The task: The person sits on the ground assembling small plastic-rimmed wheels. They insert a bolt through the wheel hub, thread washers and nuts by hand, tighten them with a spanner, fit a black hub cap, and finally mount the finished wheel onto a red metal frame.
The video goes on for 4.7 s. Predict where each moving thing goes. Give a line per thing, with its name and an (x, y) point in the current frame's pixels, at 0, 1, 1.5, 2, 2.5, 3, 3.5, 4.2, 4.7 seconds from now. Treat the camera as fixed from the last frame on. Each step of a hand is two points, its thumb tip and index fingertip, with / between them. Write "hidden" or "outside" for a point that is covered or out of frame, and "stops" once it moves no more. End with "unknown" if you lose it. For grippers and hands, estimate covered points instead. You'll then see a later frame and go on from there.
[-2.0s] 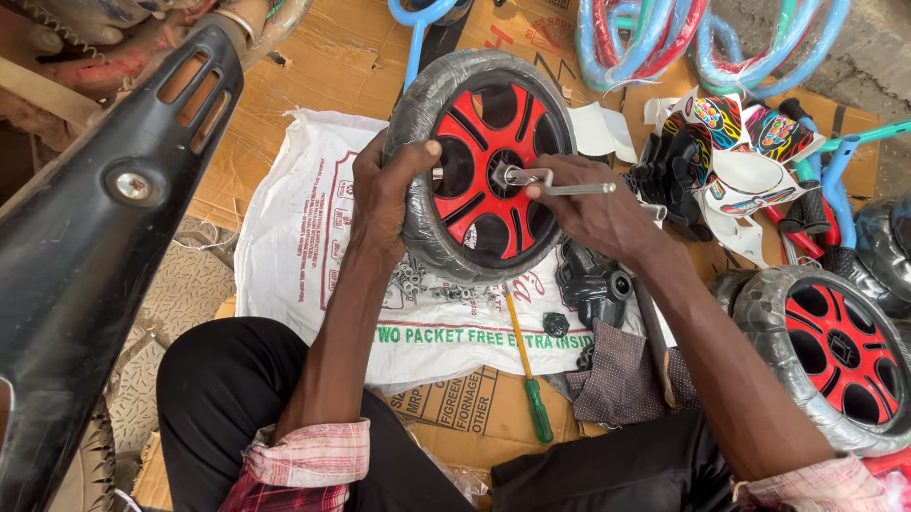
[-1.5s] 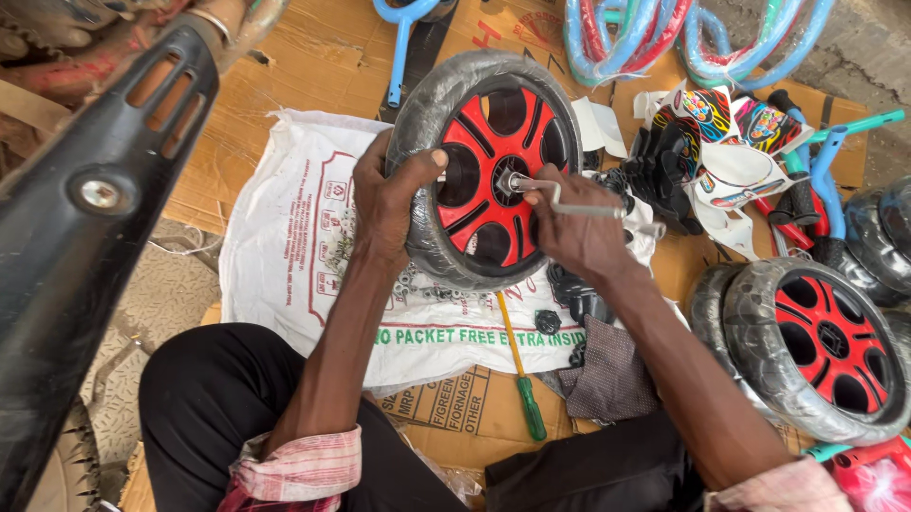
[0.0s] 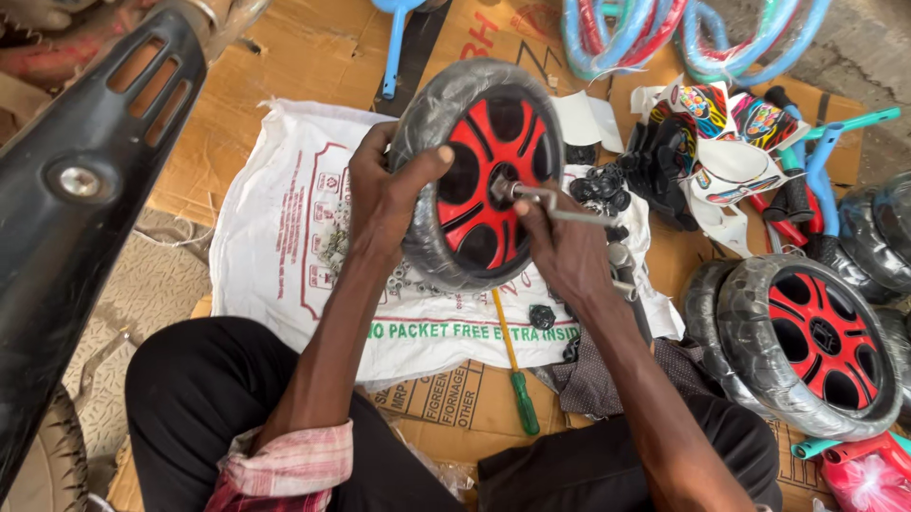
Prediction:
red and black wheel with crank axle: (478, 175) (489, 171) (491, 174) (493, 174) (441, 175) (403, 166) (417, 181) stops
silver ring spanner: (567, 242) hidden hidden hidden (591, 261) (659, 329) (634, 321) stops
round black hub cap: (540, 220) (540, 220) (540, 220) (540, 220) (540, 220) (540, 220) (534, 220) (562, 160) (571, 170)
left hand: (443, 156)/(427, 134) (458, 158)/(437, 133) (459, 154)/(439, 136) (473, 165)/(439, 138) (433, 143)/(390, 120) (376, 118)/(348, 115) (406, 133)/(366, 127) (414, 131)/(367, 131) (418, 130)/(370, 131)
right hand: (519, 197)/(521, 191) (525, 196)/(527, 198) (525, 191)/(529, 209) (527, 191)/(530, 203) (548, 227)/(552, 226) (604, 282)/(616, 273) (528, 223)/(546, 213) (558, 189)/(560, 164) (554, 178)/(568, 155)

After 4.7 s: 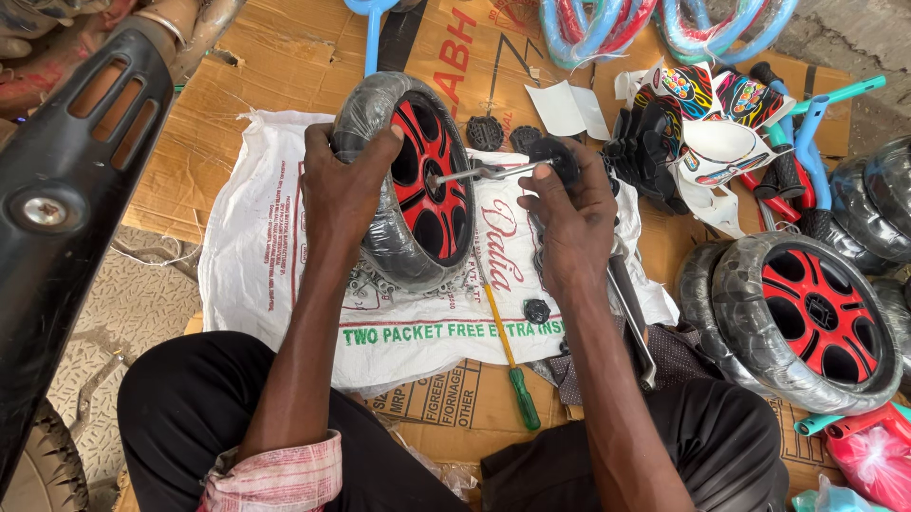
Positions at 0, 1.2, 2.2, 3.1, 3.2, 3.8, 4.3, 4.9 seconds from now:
red and black wheel with crank axle: (404, 182) (406, 177) (406, 177) (406, 178) (406, 178) (413, 171) (383, 164) (383, 167)
round black hub cap: (554, 162) (552, 151) (557, 148) (552, 156) (550, 155) (541, 155) (509, 147) (512, 170)
left hand: (398, 133)/(351, 137) (402, 126)/(356, 133) (402, 128)/(358, 134) (399, 130)/(358, 137) (400, 129)/(359, 137) (442, 121)/(384, 70) (520, 163)/(516, 127) (525, 205)/(523, 139)
right hand: (538, 171)/(551, 147) (535, 153)/(536, 147) (534, 150)/(540, 143) (531, 152)/(539, 145) (535, 153)/(544, 147) (536, 150)/(557, 126) (505, 166)/(541, 133) (503, 196)/(525, 169)

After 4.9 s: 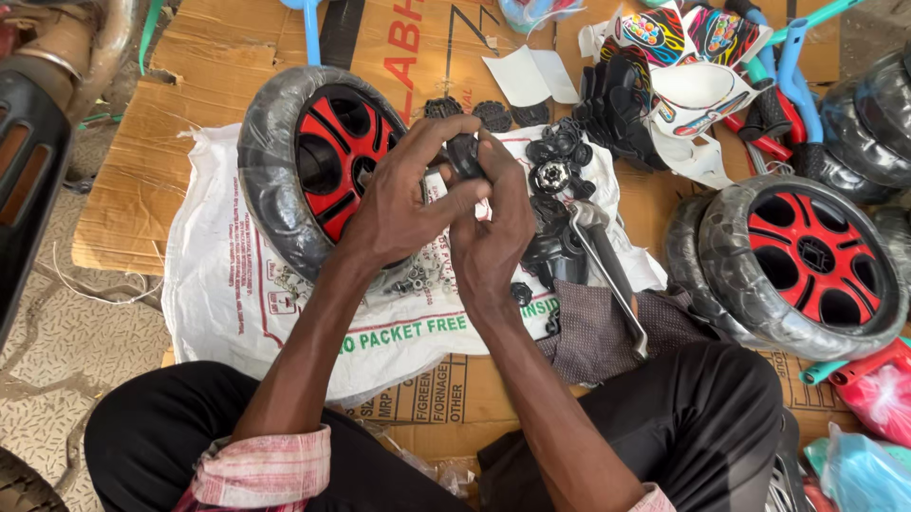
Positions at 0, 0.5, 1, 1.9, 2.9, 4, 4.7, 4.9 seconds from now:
red and black wheel with crank axle: (330, 171) (330, 169) (330, 177) (331, 170) (338, 163) (360, 162) stops
silver ring spanner: (608, 279) (608, 279) (614, 267) (502, 222) (514, 273) (488, 288) stops
round black hub cap: (465, 154) (465, 158) (463, 167) (467, 153) (449, 149) (399, 158) stops
left hand: (485, 189)/(474, 118) (486, 191)/(473, 126) (479, 198)/(469, 132) (487, 188)/(470, 124) (407, 136)/(380, 96) (348, 136)/(295, 114) (352, 138)/(304, 118) (354, 139)/(303, 118)
right hand: (464, 181)/(480, 150) (536, 221)/(554, 195) (628, 284)/(630, 285) (545, 247)/(520, 244) (534, 265)/(544, 236) (401, 198)/(423, 160) (397, 184)/(410, 129) (405, 180)/(408, 134)

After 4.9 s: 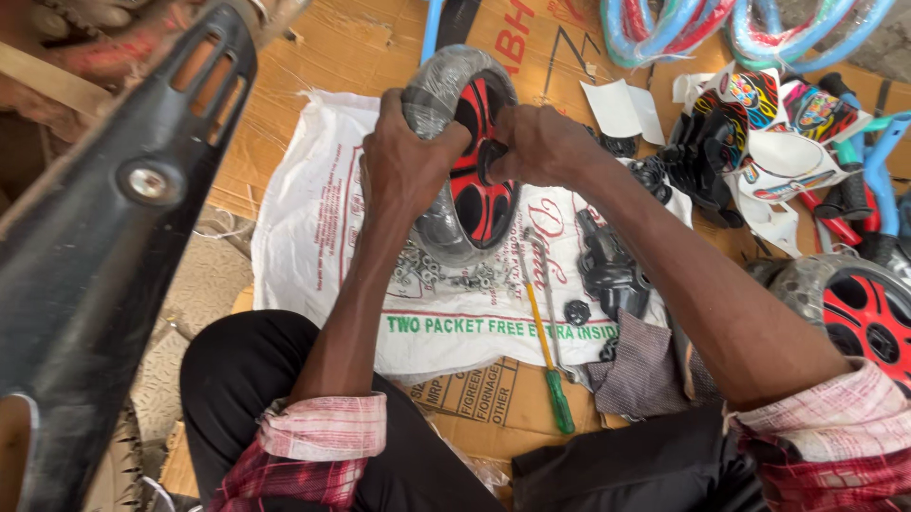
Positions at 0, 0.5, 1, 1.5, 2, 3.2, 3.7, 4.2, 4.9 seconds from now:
left hand: (460, 132)/(412, 102) (461, 133)/(415, 104) (462, 134)/(415, 104) (460, 132)/(414, 102) (462, 128)/(418, 102) (462, 128)/(414, 101) (464, 130)/(416, 105) (461, 121)/(412, 95) (460, 114)/(407, 97)
right hand: (489, 181)/(501, 139) (488, 182)/(504, 138) (478, 167)/(502, 179) (469, 182)/(512, 166) (478, 197)/(488, 132) (489, 182)/(519, 140) (486, 189)/(508, 139) (482, 177)/(489, 137) (523, 289)/(519, 276)

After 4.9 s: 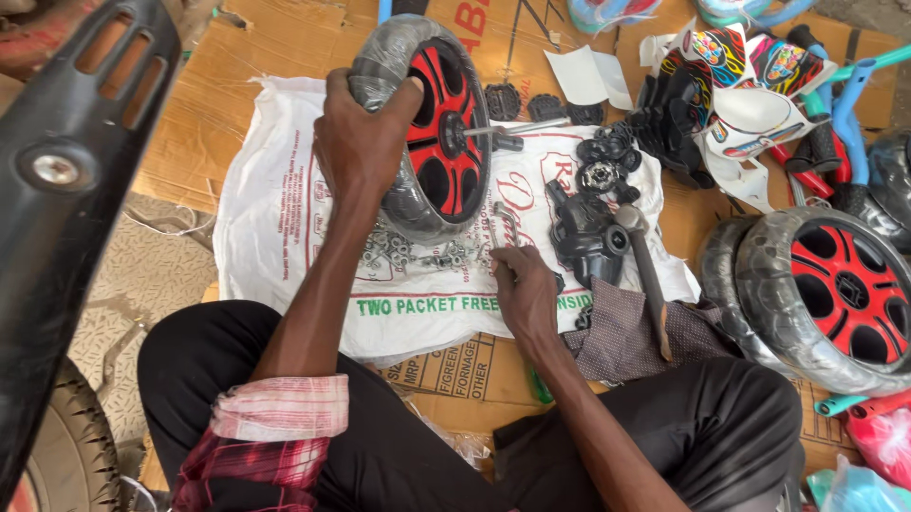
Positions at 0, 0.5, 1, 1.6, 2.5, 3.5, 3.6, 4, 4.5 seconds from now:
round black hub cap: (451, 134) (449, 135) (447, 137) (449, 138) (449, 138) (444, 136) (447, 133) (452, 113) (450, 119)
small metal nut: hidden (486, 259) (562, 131) (546, 131) hidden (463, 135) (465, 132) (470, 111) (467, 115)
left hand: (416, 90)/(364, 78) (414, 92)/(361, 80) (412, 94)/(360, 82) (414, 96)/(360, 84) (411, 106)/(368, 85) (410, 96)/(365, 77) (411, 89)/(360, 73) (415, 55)/(364, 59) (413, 60)/(360, 58)
right hand: (501, 266)/(496, 253) (473, 267)/(479, 257) (568, 134)/(570, 116) (545, 136)/(550, 122) (462, 135)/(464, 131) (547, 189)/(549, 180) (573, 204)/(578, 195) (496, 268)/(489, 241) (512, 213)/(499, 198)

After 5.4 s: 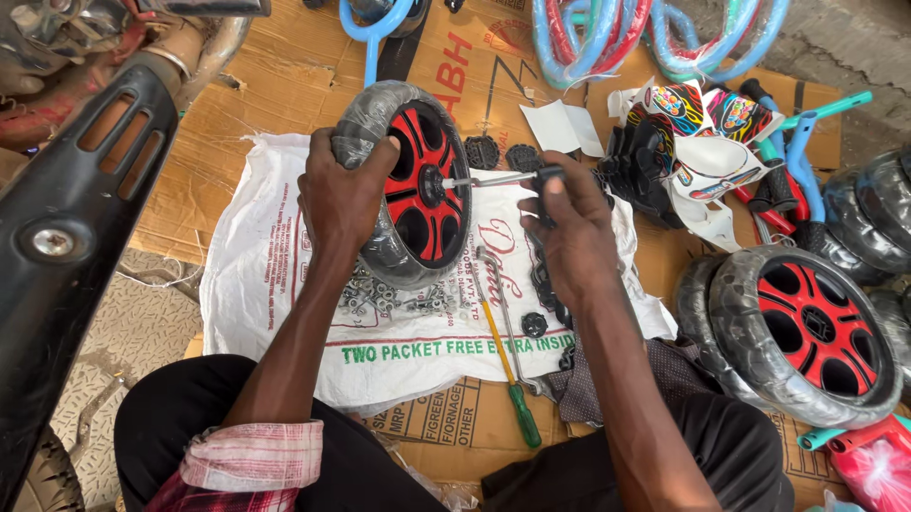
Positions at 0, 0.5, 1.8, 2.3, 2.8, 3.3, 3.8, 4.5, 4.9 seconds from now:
red and black wheel with crank axle: (403, 183) (403, 184) (400, 179) (407, 181) (407, 179) (408, 165) (482, 183) (514, 157) (365, 136)
round black hub cap: (430, 185) (432, 185) (426, 183) (434, 188) (432, 185) (439, 172) (482, 153) hidden hidden
small black plastic sleeve: (549, 181) (525, 180) (469, 190) (465, 186) (464, 192) (479, 178) (510, 125) (431, 179) hidden
left hand: (394, 145)/(350, 137) (392, 148)/(350, 136) (391, 152)/(348, 134) (396, 162)/(355, 127) (392, 157)/(356, 132) (391, 142)/(351, 117) (387, 129)/(410, 122) (407, 134)/(456, 135) (347, 122)/(401, 115)
right hand: (555, 179)/(547, 158) (514, 187)/(513, 177) (434, 183)/(435, 200) (484, 188)/(462, 160) (461, 226)/(465, 194) (605, 295)/(600, 288) (638, 267)/(570, 250) (450, 255)/(549, 205) (483, 272)/(488, 231)

